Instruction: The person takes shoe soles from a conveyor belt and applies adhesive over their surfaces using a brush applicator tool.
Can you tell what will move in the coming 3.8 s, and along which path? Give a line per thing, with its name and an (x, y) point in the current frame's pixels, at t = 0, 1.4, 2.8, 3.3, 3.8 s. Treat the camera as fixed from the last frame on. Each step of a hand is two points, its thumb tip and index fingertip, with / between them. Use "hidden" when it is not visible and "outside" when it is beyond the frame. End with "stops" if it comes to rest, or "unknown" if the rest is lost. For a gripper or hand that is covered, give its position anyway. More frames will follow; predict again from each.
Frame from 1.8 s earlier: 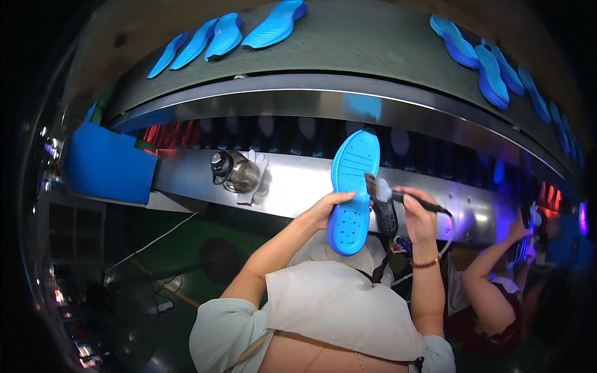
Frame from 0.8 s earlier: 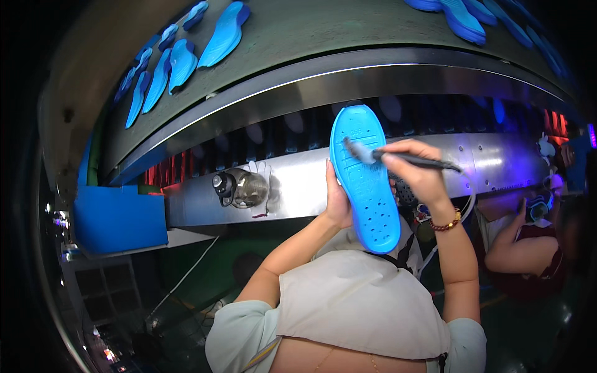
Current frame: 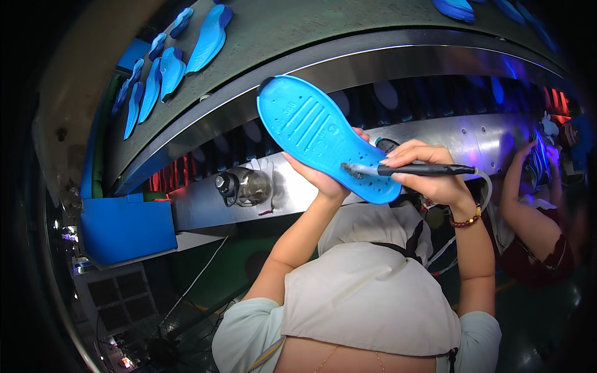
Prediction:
blue shoe sole: (326, 142) (399, 147) (319, 161) (298, 146) (328, 101)
black adhesive brush applicator: (406, 170) (427, 206) (397, 210) (401, 211) (394, 193)
left hand: (279, 154)/(337, 117) (350, 142)/(383, 141) (276, 150)/(330, 126) (253, 138)/(311, 107) (300, 128)/(328, 105)
right hand: (395, 191)/(388, 176) (416, 212)/(406, 200) (385, 208)/(377, 199) (393, 211)/(384, 199) (392, 193)/(387, 178)

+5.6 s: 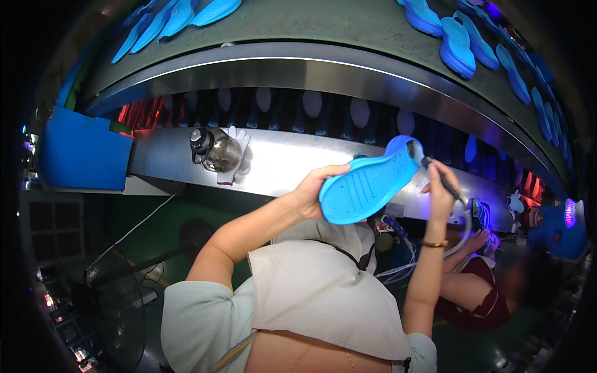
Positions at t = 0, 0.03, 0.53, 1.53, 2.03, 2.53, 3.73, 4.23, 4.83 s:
blue shoe sole: (373, 183) (376, 183) (495, 67) stops
black adhesive brush applicator: (435, 170) (428, 174) (401, 208) (385, 184) (382, 184) (383, 189) (378, 221) (384, 212) (420, 187)
blue shoe sole: hidden hidden hidden hidden hidden hidden outside (463, 33) (380, 77)
left hand: (348, 164)/(368, 171) (347, 163)/(365, 170) (270, 31)/(318, 20) unknown
right hand: (430, 169)/(431, 161) (419, 174)/(421, 166) (402, 206)/(399, 200) (384, 180)/(379, 177) (379, 174)/(374, 171) (379, 179)/(375, 176) (378, 217)/(376, 214) (384, 209)/(380, 205) (418, 187)/(418, 180)

